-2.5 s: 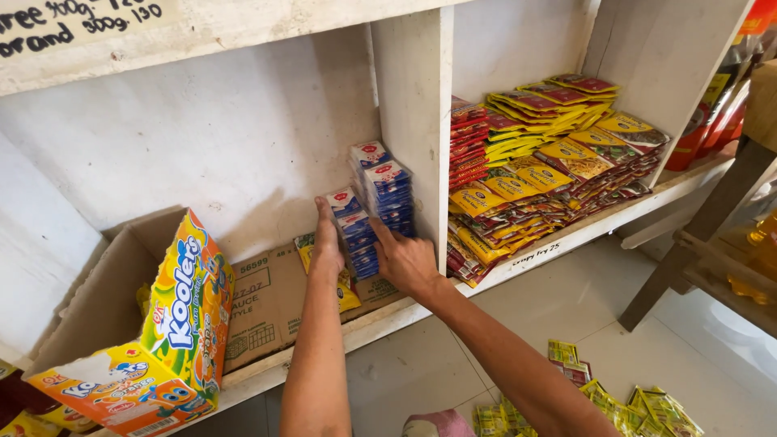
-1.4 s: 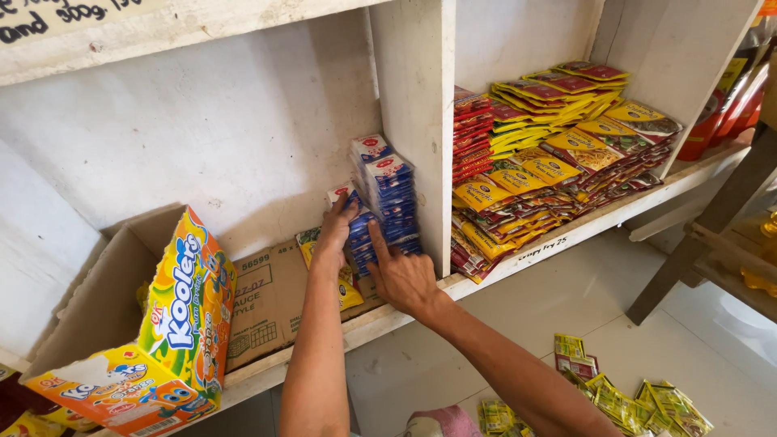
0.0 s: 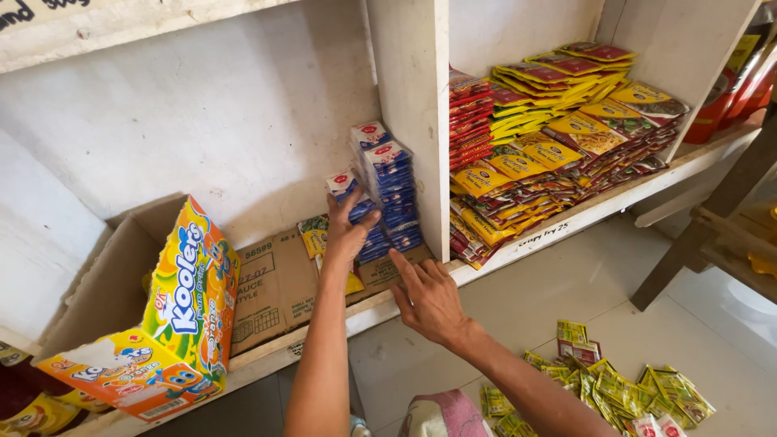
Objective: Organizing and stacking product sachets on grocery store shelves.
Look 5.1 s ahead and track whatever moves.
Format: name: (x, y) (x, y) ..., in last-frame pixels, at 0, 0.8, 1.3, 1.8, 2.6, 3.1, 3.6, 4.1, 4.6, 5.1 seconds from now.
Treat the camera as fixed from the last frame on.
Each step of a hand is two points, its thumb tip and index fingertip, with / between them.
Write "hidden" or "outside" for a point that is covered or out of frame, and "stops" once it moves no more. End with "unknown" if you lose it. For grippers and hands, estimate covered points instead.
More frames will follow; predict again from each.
white and blue twin sachet strip: hidden hidden hidden hidden hidden outside outside (558, 417) (538, 390) (541, 391)
left hand: (380, 214)/(361, 187) (440, 268)/(391, 223) (544, 371)/(541, 317) (593, 403)/(584, 343) (562, 395)/(540, 350) (565, 398)/(543, 355) (568, 406)/(553, 371) (559, 408)/(558, 413) (536, 377)/(536, 370) (540, 384)/(539, 374)
right hand: (395, 289)/(396, 246) (481, 365)/(488, 364) outside outside outside outside outside (576, 421)/(567, 410) outside outside

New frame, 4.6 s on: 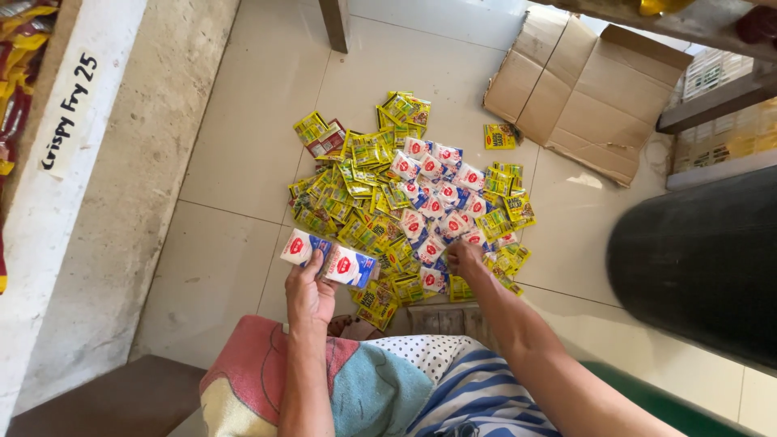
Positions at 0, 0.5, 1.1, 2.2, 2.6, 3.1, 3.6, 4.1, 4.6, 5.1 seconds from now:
white and blue twin sachet strip: (328, 259) (331, 256) (343, 265) (291, 294) (247, 317) (137, 364) (129, 356) (6, 431) outside outside
white and blue twin sachet strip: hidden hidden (445, 236) (340, 230) (261, 275) (142, 338) (118, 359) (4, 408) hidden outside
left hand: (316, 251)/(314, 241) (325, 254)/(318, 241) (344, 264)/(340, 253) (285, 294)/(261, 273) (232, 310)/(223, 291) (118, 365)/(117, 337) (146, 345)/(122, 328) (15, 417)/outside outside outside
right hand: (452, 245)/(453, 247) (441, 223)/(448, 235) (444, 221)/(452, 219) (337, 215)/(318, 202) (237, 250)/(224, 257) (92, 311)/(85, 313) (73, 344)/(68, 334) outside unknown

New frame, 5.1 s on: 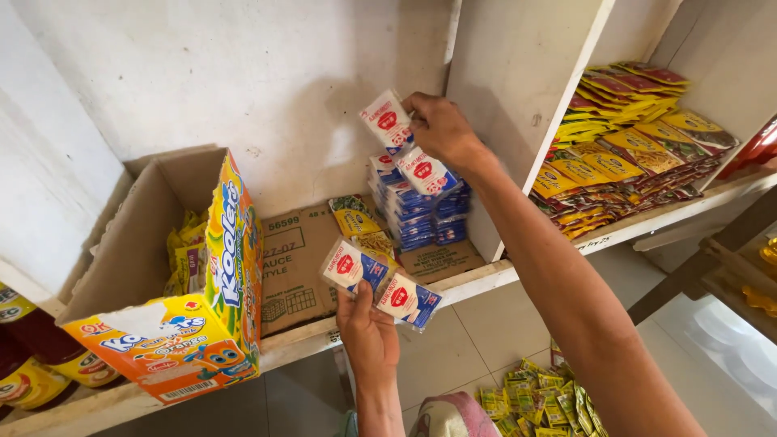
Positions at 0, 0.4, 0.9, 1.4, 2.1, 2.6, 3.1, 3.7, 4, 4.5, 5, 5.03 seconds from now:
white and blue twin sachet strip: (380, 284) (378, 285) (378, 284) (380, 285) (380, 285) (372, 289) (386, 288) (390, 261) (396, 191) (389, 174) stops
white and blue twin sachet strip: (409, 146) (393, 151) (380, 171) (379, 185) (385, 190) (404, 185) (404, 185) (404, 185) hidden hidden hidden hidden
left hand: (362, 283)/(356, 262) (361, 283)/(354, 261) (361, 283)/(354, 259) (363, 283)/(357, 259) (360, 283)/(357, 258) (355, 288)/(350, 264) (370, 286)/(348, 265) (374, 269)/(359, 248) (370, 195)/(363, 171) (374, 171)/(374, 154) (375, 158)/(357, 166) (373, 158)/(355, 167)
right hand: (418, 124)/(405, 111) (393, 131)/(386, 112) (386, 152)/(377, 136) (376, 164)/(369, 156) (378, 183)/(379, 167) (415, 307)/(398, 263) (448, 317)/(419, 301) (456, 303)/(441, 284) (454, 237)/(441, 217) (429, 207)/(416, 191) (419, 210)/(416, 183) (419, 212)/(417, 182)

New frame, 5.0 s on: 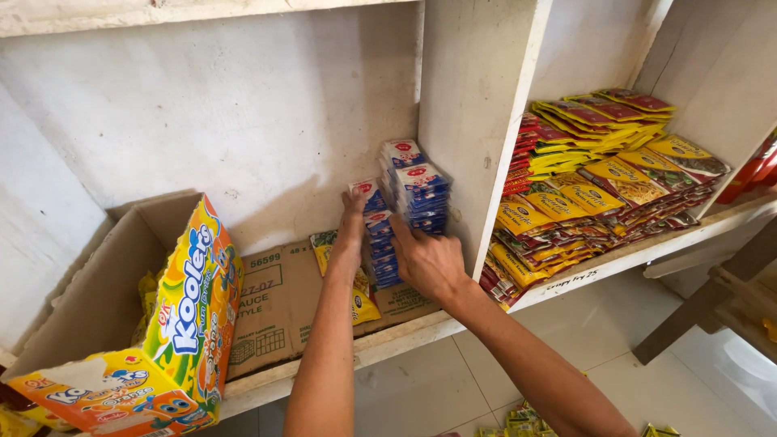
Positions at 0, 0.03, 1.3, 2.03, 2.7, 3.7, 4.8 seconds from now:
white and blue twin sachet strip: (371, 208) (372, 208) (377, 208) (348, 199) stops
left hand: (358, 188)/(344, 194) (356, 188)/(343, 196) (384, 204)/(382, 190) (362, 216)/(356, 199) (498, 339)/(455, 303) outside outside
right hand: (397, 240)/(393, 214) (398, 242)/(394, 212) (411, 283)/(416, 237) (466, 383)/(459, 357) outside outside outside

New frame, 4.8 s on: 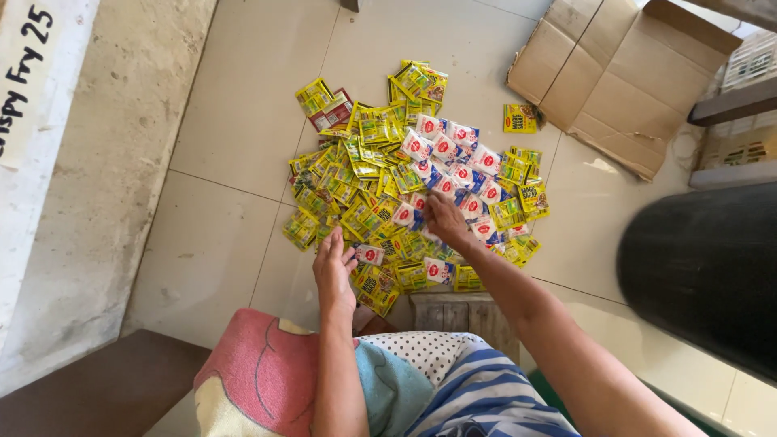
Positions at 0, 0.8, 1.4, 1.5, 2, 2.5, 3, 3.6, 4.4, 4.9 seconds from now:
white and blue twin sachet strip: (410, 214) (418, 216) (328, 244) (317, 262) (243, 343) outside outside outside outside hidden
white and blue twin sachet strip: (425, 216) (432, 224) (343, 227) (337, 241) (265, 317) (221, 366) outside outside outside hidden
left hand: (333, 234)/(337, 227) (343, 235)/(346, 228) (343, 247)/(344, 234) (317, 259)/(318, 242) (230, 349)/(231, 324) outside outside outside outside unknown
right hand: (428, 207)/(427, 208) (423, 228)/(429, 217) (348, 228)/(345, 222) (339, 229)/(334, 223) (288, 301)/(271, 282) (233, 321)/(221, 310) (132, 421)/(109, 404) outside unknown

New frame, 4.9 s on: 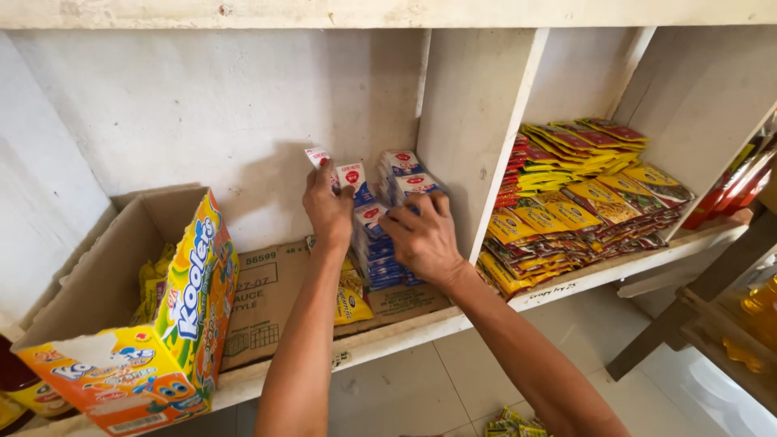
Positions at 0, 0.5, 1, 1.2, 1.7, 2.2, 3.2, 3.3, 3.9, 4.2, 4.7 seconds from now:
white and blue twin sachet strip: (322, 166) (323, 179) (326, 177) (337, 178) (357, 182) (363, 186) (374, 208) (376, 210) (375, 209) (377, 214) (370, 217)
left hand: (348, 186)/(329, 159) (329, 204)/(327, 176) (326, 200)/(329, 172) (336, 179)/(335, 148) (352, 180)/(346, 154) (363, 184)/(354, 160) (369, 194)/(348, 186) (354, 189)/(342, 191) (388, 209)/(384, 195) (383, 199)/(375, 191) (383, 220)/(369, 205)
right hand: (397, 232)/(381, 220) (391, 236)/(384, 218) (414, 230)/(392, 210) (427, 213)/(413, 200) (393, 245)/(375, 212) (394, 225)/(387, 214) (394, 249)/(396, 233) (396, 255)/(398, 241) (421, 293)/(419, 281) (448, 336)/(446, 325) (503, 433)/(503, 423)

